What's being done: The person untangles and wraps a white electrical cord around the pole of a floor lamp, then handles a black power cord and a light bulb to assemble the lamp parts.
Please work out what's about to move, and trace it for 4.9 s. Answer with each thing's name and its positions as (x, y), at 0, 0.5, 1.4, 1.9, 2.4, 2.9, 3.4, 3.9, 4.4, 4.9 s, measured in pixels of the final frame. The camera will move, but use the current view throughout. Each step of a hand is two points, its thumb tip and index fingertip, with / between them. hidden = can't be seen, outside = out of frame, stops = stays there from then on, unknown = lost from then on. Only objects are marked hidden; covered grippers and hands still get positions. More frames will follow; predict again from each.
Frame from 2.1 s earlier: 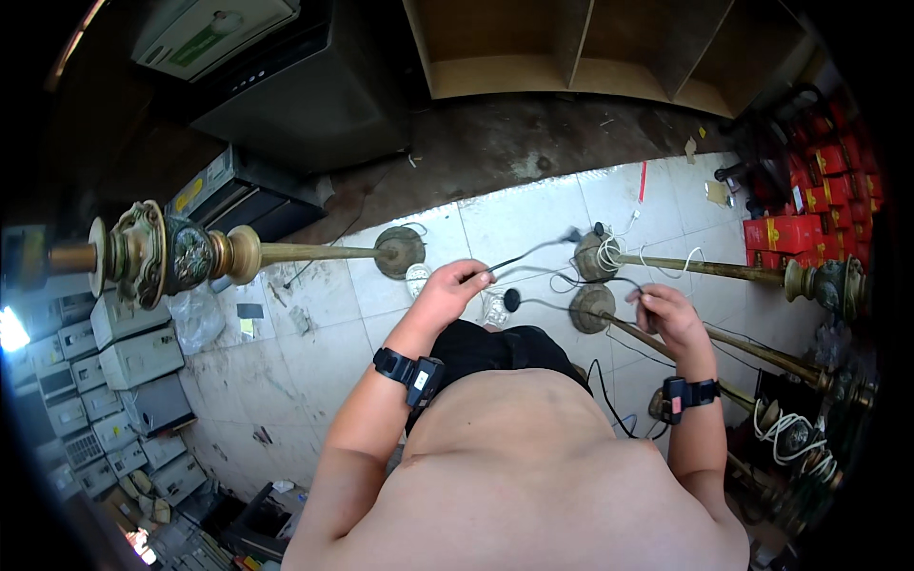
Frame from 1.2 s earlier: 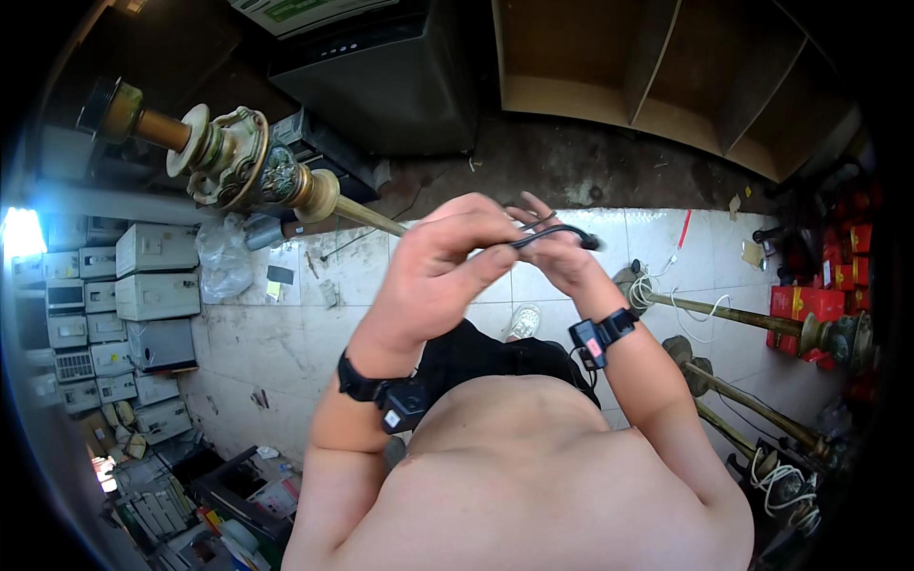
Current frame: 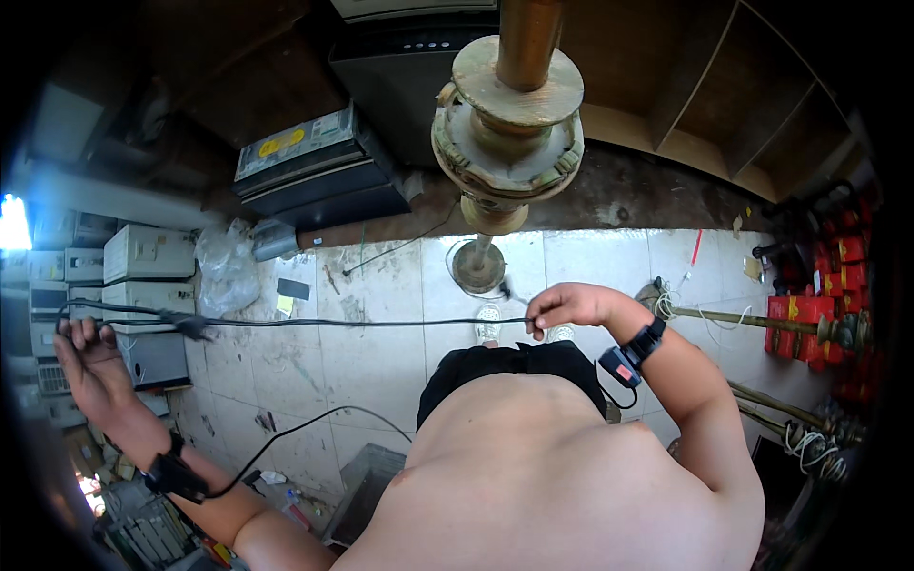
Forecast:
ornate brass floor lamp: (504, 164) (504, 164) (504, 164) (504, 164) (504, 164) (510, 169) (542, 152) (556, 147) (570, 146) (524, 139)
black power cord with foot switch: (357, 323) (552, 295) (608, 392) (365, 243) (238, 53) outside outside (673, 44) (689, 286) (619, 233)
left hand: (59, 340)/(67, 324) (265, 269)/(269, 276) (422, 336)/(412, 334) (345, 293)/(341, 293) (402, 248)/(401, 219) (524, 231)/(513, 160) (550, 208)/(544, 167) (562, 205)/(554, 163) (561, 207)/(561, 177) (544, 217)/(541, 177)
right hand: (538, 324)/(531, 331) (749, 355)/(735, 346) (757, 475)/(756, 448) (96, 182)/(163, 111) outside unknown

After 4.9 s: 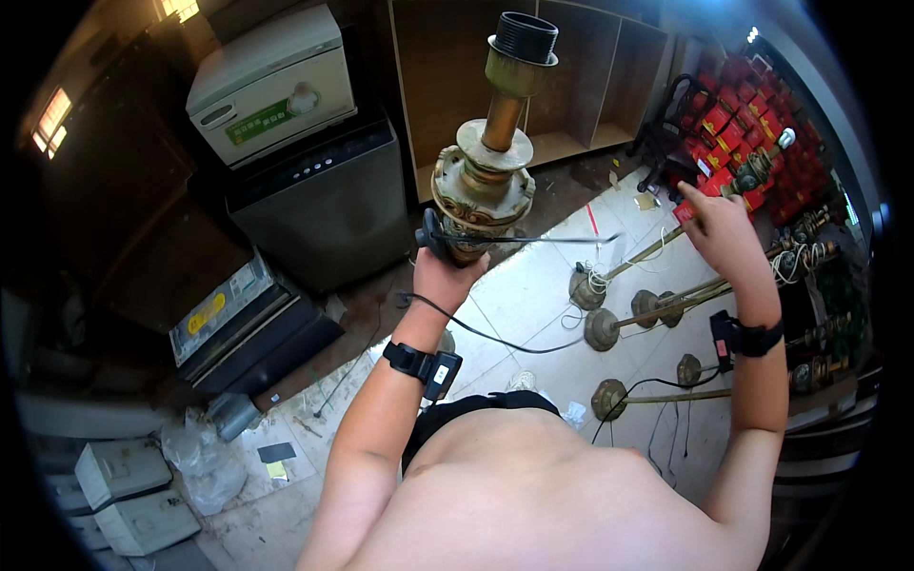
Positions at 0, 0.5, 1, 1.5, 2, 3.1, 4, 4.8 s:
ornate brass floor lamp: (476, 207) (474, 217) (477, 211) (477, 213) (472, 217) (447, 242) (461, 211) (487, 220)
black power cord with foot switch: (550, 240) (479, 280) (502, 254) (521, 245) (487, 265) (429, 211) (522, 266) (534, 214)
left hand: (492, 261)/(473, 234) (484, 260)/(479, 241) (480, 270)/(447, 234) (481, 284)/(453, 254) (452, 281)/(447, 264) (456, 306)/(430, 255) (475, 274)/(458, 236) (482, 288)/(472, 243)
right hand: (690, 230)/(684, 194) (483, 276)/(487, 266) (515, 253)/(513, 234) (530, 238)/(531, 216) (532, 261)/(517, 249) (470, 187)/(469, 180) (590, 271)/(596, 259) (554, 183)/(558, 175)

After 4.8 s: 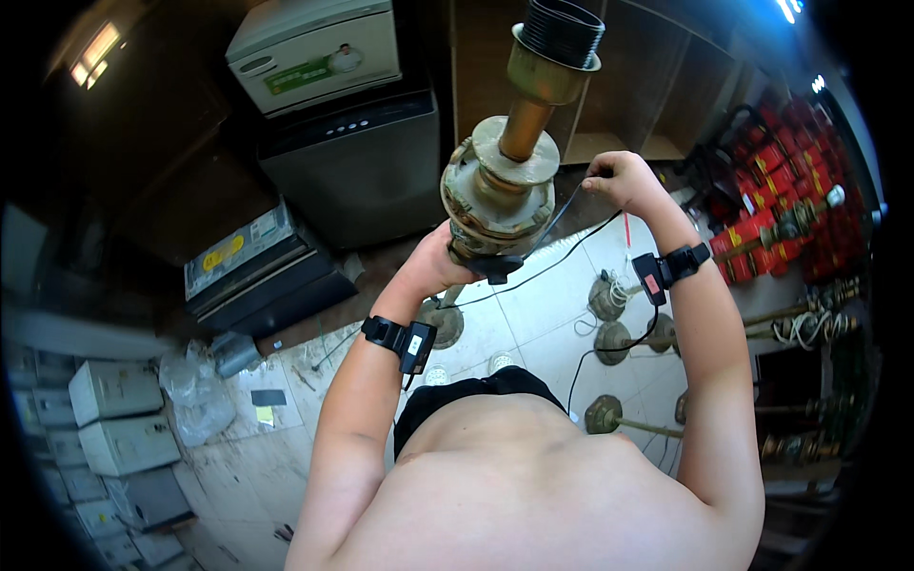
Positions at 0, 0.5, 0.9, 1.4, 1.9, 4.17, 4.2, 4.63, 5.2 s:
ornate brass floor lamp: (496, 214) (488, 209) (482, 201) (487, 195) (493, 194) (495, 179) (497, 181) (511, 183) (508, 192)
black power cord with foot switch: (560, 214) (490, 261) (491, 255) (503, 257) (500, 259) (489, 246) (489, 251) (464, 267) (487, 298)
left hand: (490, 280)/(490, 232) (482, 273)/(481, 216) (482, 268)/(484, 220) (484, 273)/(477, 214) (485, 271)/(480, 213) (476, 255)/(476, 236) (476, 257)/(475, 238) (482, 263)/(482, 232) (489, 264)/(492, 226)
right hand: (587, 186)/(593, 179) (482, 140)/(478, 137) (451, 150)/(445, 165) (514, 242)/(503, 229) (489, 284)/(489, 276) (456, 265)/(460, 261) (457, 268)/(461, 264) (451, 327)/(451, 323) (513, 338)/(516, 335)

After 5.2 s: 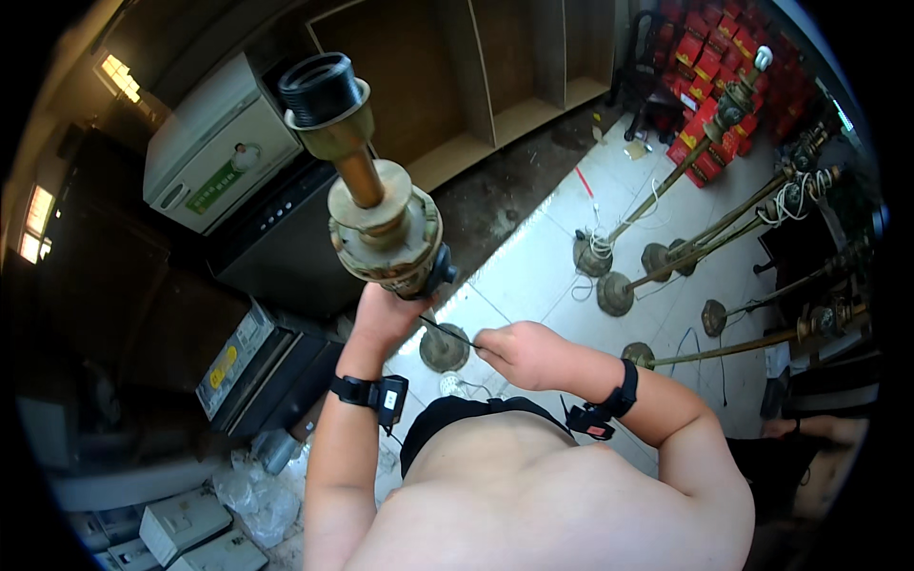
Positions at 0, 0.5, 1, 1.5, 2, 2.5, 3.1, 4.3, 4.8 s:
ornate brass floor lamp: (393, 250) (412, 258) (399, 262) (389, 262) (386, 250) (404, 254) (390, 257) (405, 257) (401, 249)
black power cord with foot switch: (446, 330) (491, 261) (451, 217) (436, 204) (417, 226) (434, 259) (325, 141) (481, 248) (454, 240)
left hand: (437, 297)/(426, 260) (438, 301)/(438, 261) (425, 315)/(425, 262) (352, 288)/(364, 241) (396, 259)/(356, 202) (384, 259)/(372, 179) (389, 265)/(374, 198) (396, 241)/(380, 213) (393, 240)/(375, 217)
right hand: (484, 357)/(487, 351) (554, 221)/(554, 210) (488, 173)/(488, 157) (464, 148)/(457, 130) (455, 164)/(448, 138) (387, 150)/(367, 124) (313, 81)/(301, 75) (560, 267)/(543, 254) (406, 103)/(409, 88)

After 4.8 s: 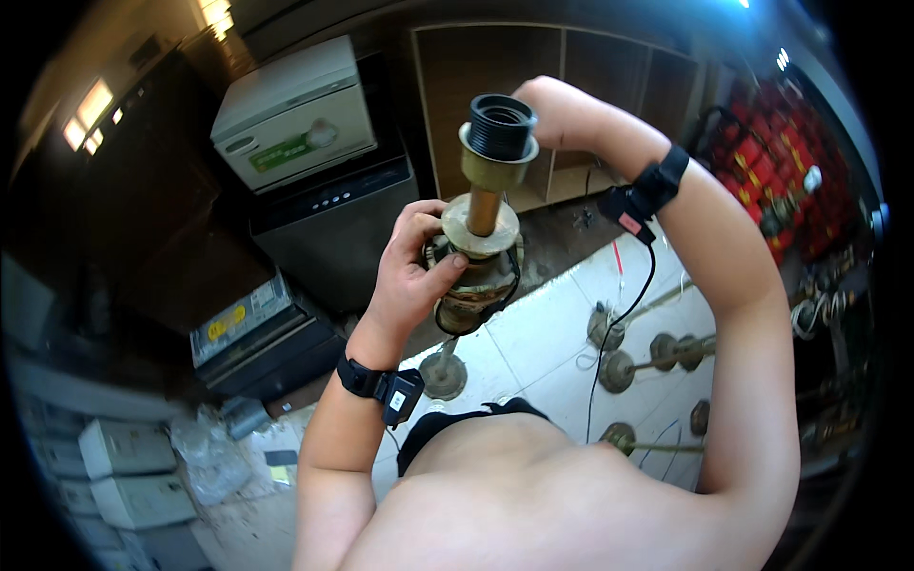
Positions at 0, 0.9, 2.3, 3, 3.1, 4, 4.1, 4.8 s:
ornate brass floor lamp: (471, 271) (471, 272) (477, 265) (491, 260) (498, 260) (539, 225) (555, 226) (531, 224)
black power cord with foot switch: (511, 278) (389, 168) (517, 296) (540, 249) (551, 227) (487, 133) (516, 145) (597, 236)
left hand: (469, 262)/(456, 236) (489, 256)/(474, 220) (464, 253)/(450, 229) (471, 250)/(451, 214) (485, 245)/(472, 208) (545, 199)/(532, 173) (555, 203)/(540, 172) (531, 202)/(530, 183)
right hand: (510, 144)/(515, 131) (378, 82)/(366, 63) (602, 349)/(601, 337) (614, 222)/(613, 216) (598, 198)/(596, 196) (446, 94)/(434, 72) (458, 116)/(443, 104) (673, 280)/(675, 270)

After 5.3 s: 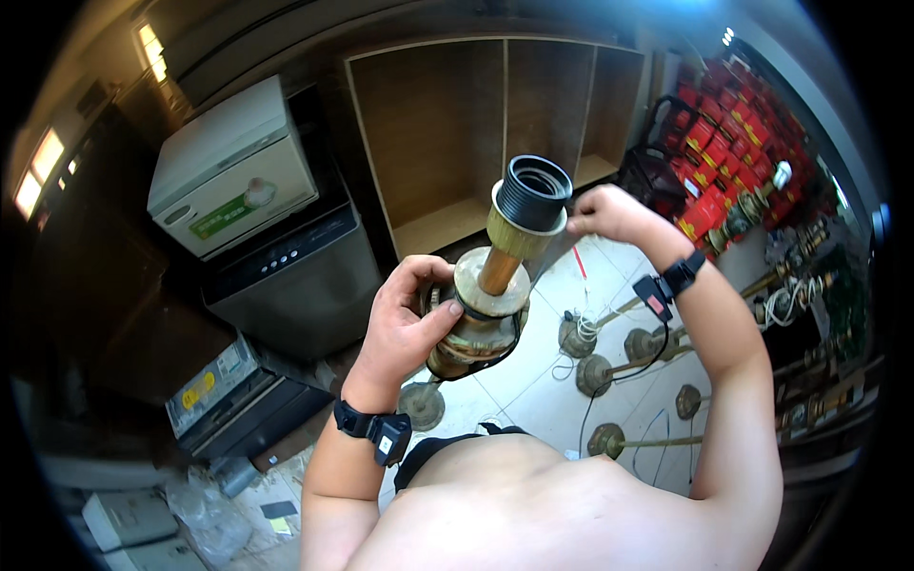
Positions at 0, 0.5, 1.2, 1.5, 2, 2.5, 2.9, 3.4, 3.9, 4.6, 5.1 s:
ornate brass floor lamp: (476, 317) (475, 358) (451, 326) (448, 335) (425, 362) (412, 351) (437, 367) (443, 354) (423, 368) (421, 348) (418, 347)
black power cord with foot switch: (514, 317) (416, 233) (444, 356) (459, 360) (468, 370) (442, 320) (457, 318) (460, 340) (438, 338) (445, 333) (446, 335)
left hand: (460, 307)/(452, 275) (484, 338)/(490, 247) (446, 294)/(447, 255) (434, 305)/(446, 254) (397, 331)/(411, 284) (373, 278)/(382, 260) (434, 351)/(398, 312) (425, 357)/(398, 289) (368, 358)/(340, 316) (364, 320)/(380, 291) (378, 310)/(374, 274)
right hand: (570, 228)/(581, 222) (368, 173)/(347, 147) (532, 432)/(500, 403) (525, 442)/(497, 425) (533, 374)/(517, 358) (471, 293)/(458, 267) (467, 313)/(451, 287) (469, 344)/(468, 317) (455, 327)/(436, 309) (463, 321)/(451, 302) (470, 318)/(451, 303)

